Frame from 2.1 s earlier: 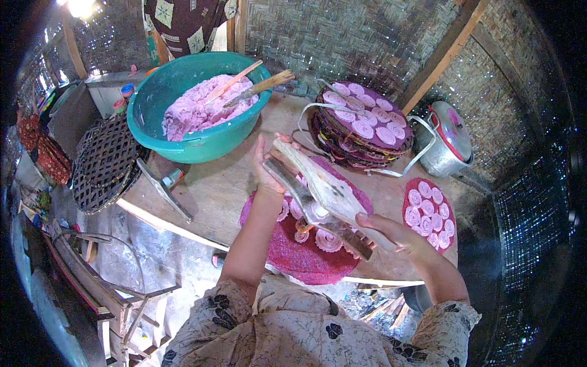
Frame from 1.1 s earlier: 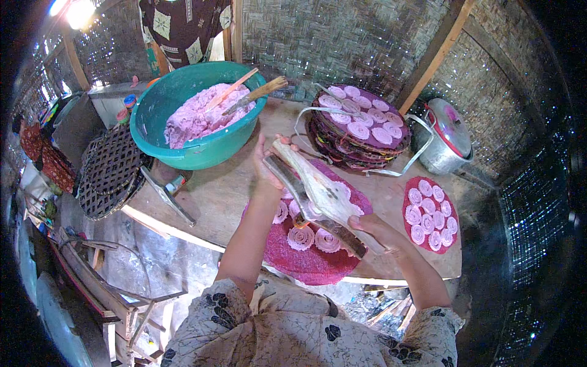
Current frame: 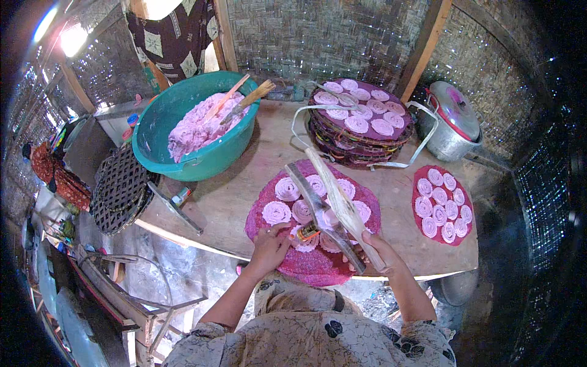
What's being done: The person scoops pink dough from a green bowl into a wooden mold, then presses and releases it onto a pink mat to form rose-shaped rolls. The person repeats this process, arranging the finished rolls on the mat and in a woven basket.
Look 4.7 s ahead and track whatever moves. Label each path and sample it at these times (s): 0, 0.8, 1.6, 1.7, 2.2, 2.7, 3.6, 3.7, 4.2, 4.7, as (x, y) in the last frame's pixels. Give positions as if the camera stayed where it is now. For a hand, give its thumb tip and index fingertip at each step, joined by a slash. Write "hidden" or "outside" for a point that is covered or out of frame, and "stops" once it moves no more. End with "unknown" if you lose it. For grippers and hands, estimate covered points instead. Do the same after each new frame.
pale wooden press handle with white plunger: (343, 207) (318, 207) (276, 200) (273, 204) (275, 210) (263, 203) (304, 194) (312, 194) (340, 222) (332, 234)
dark wooden press handle with can barrel: (323, 218) (294, 227) (269, 219) (266, 223) (269, 229) (257, 222) (292, 207) (299, 207) (323, 234) (318, 247)
left hand: (290, 241)/(292, 243) (213, 144)/(261, 133) (196, 181)/(213, 180) (192, 183)/(208, 182) (195, 187)/(212, 187) (185, 181)/(200, 182) (269, 247)/(265, 244) (270, 244)/(264, 238) (266, 168)/(289, 176) (269, 187)/(283, 194)
right hand: (364, 232)/(346, 243) (360, 235)/(336, 247) (301, 204)/(310, 225) (300, 206)/(308, 231) (304, 214)/(317, 239) (290, 209)/(300, 230) (331, 207)/(325, 231) (339, 207)/(332, 233) (372, 228)/(361, 254) (360, 237)/(356, 269)

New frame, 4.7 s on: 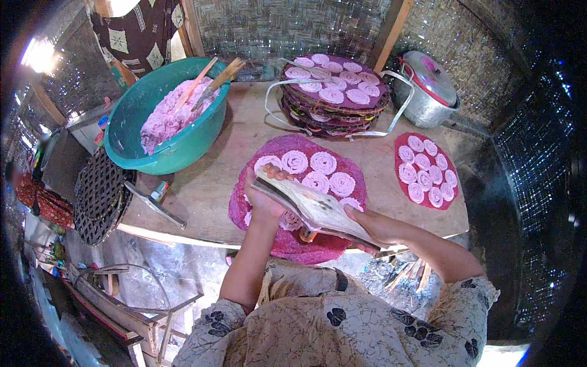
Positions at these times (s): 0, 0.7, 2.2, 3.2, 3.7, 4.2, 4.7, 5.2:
pale wooden press handle with white plunger: (319, 207) (314, 208) (319, 201) (331, 192) (336, 192) (356, 195) (404, 194) (391, 180)
dark wooden press handle with can barrel: (306, 223) (301, 223) (308, 214) (316, 199) (322, 199) (343, 201) (391, 194) (380, 185)
left hand: (248, 167)/(263, 172) (243, 168)/(254, 173) (253, 159)/(266, 167) (287, 216)/(291, 217) (292, 229)/(292, 226) (292, 238)/(292, 233) (250, 220)/(246, 218) (228, 214)/(223, 210)
right hand: (349, 207)/(349, 242) (345, 209)/(349, 237) (351, 210)/(353, 232) (359, 207)/(350, 234) (364, 211)/(352, 234) (382, 214)/(367, 238) (414, 218)/(399, 229) (392, 215)/(398, 208)

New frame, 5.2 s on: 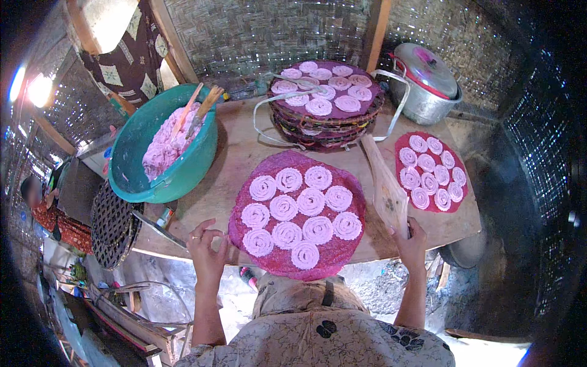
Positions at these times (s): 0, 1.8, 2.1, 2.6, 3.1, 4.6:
pale wooden press handle with white plunger: (388, 191) (172, 77) (133, 93) (119, 115) (117, 140) (91, 121)
dark wooden press handle with can barrel: (377, 197) (101, 136) (90, 112) (89, 97) (102, 91) (115, 70)
wooden-handled knife: (203, 110) (203, 110) (203, 110) (183, 113) (142, 102) (107, 48)
left hand: (224, 239)/(219, 235) (111, 134)/(112, 123) (99, 102)/(100, 94) (96, 85)/(100, 86) (109, 81)/(114, 84) (121, 64)/(120, 59)
right hand: (390, 228)/(398, 219) (205, 16)/(210, 15) (174, 80)/(167, 88) (203, 109)/(207, 101) (150, 102)/(153, 99) (119, 80)/(118, 56)

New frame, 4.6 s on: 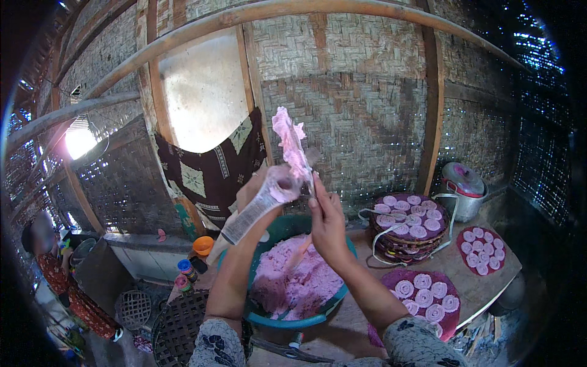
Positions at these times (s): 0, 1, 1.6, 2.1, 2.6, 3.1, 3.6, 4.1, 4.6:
pale wooden press handle with white plunger: (229, 235) (204, 244) (204, 248) (214, 247) (216, 249) (229, 255) (217, 254) (213, 255) (209, 256)
dark wooden press handle with can barrel: (278, 188) (250, 215) (255, 222) (275, 236) (275, 240) (267, 214) (260, 220) (262, 222) (254, 215)
wooden-handled knife: (303, 165) (319, 211) (313, 227) (300, 229) (303, 230) (302, 208) (300, 218) (297, 238) (300, 232)
left hand: (291, 185)/(285, 178) (264, 217)/(258, 207) (269, 224)/(259, 213) (283, 239)/(277, 220) (283, 240)/(273, 223) (284, 210)/(278, 207) (272, 213)/(261, 205) (270, 220)/(259, 210) (262, 215)/(253, 206)
right hand: (312, 205)/(315, 180) (351, 224)/(340, 209) (343, 238)/(335, 225) (321, 238)/(310, 229) (323, 236)/(313, 226) (321, 239)/(318, 218) (315, 236)/(310, 217) (311, 255)/(304, 234) (317, 250)/(311, 235)

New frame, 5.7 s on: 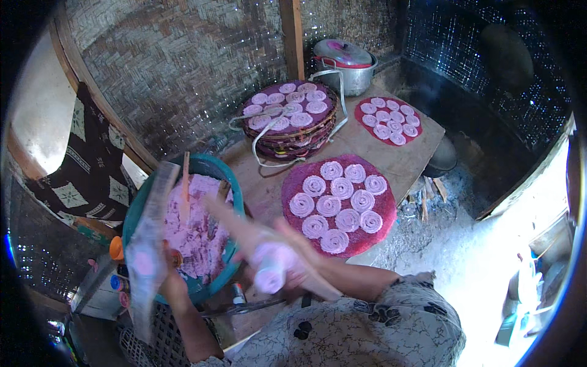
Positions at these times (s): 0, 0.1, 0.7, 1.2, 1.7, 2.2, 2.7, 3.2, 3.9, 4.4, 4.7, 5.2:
pale wooden press handle with white plunger: (266, 250) (319, 226) (346, 256) (377, 209) (441, 144) (431, 141) (428, 141) (424, 141) (426, 134) (432, 144) (415, 165) (422, 153)
dark wooden press handle with can barrel: (147, 259) (207, 272) (308, 274) (348, 234) (408, 140) (401, 135) (400, 135) (395, 134) (397, 132) (395, 170) (407, 190) (412, 177)
pink dough rosette: (335, 241) (335, 241) (335, 241) (335, 241) (335, 241) (335, 241) (335, 241) (341, 248) (187, 224) hidden hidden hidden
left hand: (160, 244)/(156, 234) (208, 257)/(207, 243) (346, 283)/(347, 259) (375, 251)/(371, 230) (374, 230)/(360, 214) (375, 228)/(358, 219) (377, 229)/(357, 222) (378, 235)/(364, 230) (243, 210)/(228, 202) (386, 148)/(350, 120) (402, 137)/(395, 96) (401, 128)/(389, 103)
right hand: (280, 219)/(240, 258) (335, 201)/(289, 226) (360, 285)/(349, 228) (432, 225)/(386, 238) (442, 182)/(409, 162) (430, 173)/(399, 155) (429, 171)/(397, 155) (426, 172)/(394, 156) (427, 169)/(398, 154) (432, 189)/(396, 191) (415, 211)/(379, 228) (431, 192)/(399, 219)

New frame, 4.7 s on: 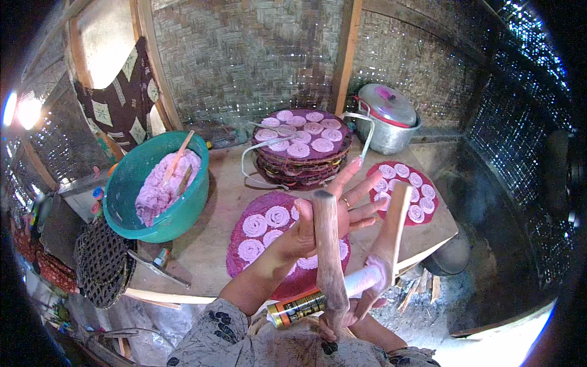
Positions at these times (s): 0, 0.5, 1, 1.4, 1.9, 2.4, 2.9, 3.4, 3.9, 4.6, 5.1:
pale wooden press handle with white plunger: (385, 252) (382, 243) (364, 235) (336, 237) (332, 237) (336, 239) (330, 246) (362, 243) (358, 241) (369, 232) (358, 232)
dark wooden press handle with can barrel: (331, 271) (352, 262) (332, 256) (320, 258) (315, 259) (322, 261) (318, 265) (345, 257) (339, 254) (348, 246) (334, 243)
left hand: (288, 201)/(358, 158) (340, 198)/(366, 166) (307, 176)/(334, 184) (272, 195)/(290, 195) (260, 191)/(275, 191) (263, 194)/(281, 195) (263, 195)/(275, 199) (305, 206)/(323, 218) (314, 253)/(320, 254) (303, 275)/(305, 269) (289, 266)/(294, 260)
right hand: (351, 298)/(306, 290) (379, 291)/(328, 295) (395, 257)/(355, 279) (363, 255)/(350, 275) (363, 256)/(351, 270) (369, 262)/(358, 274) (363, 269)/(354, 280) (391, 276)/(378, 278) (383, 274)/(370, 278) (390, 273)/(376, 274) (384, 278)/(365, 275)

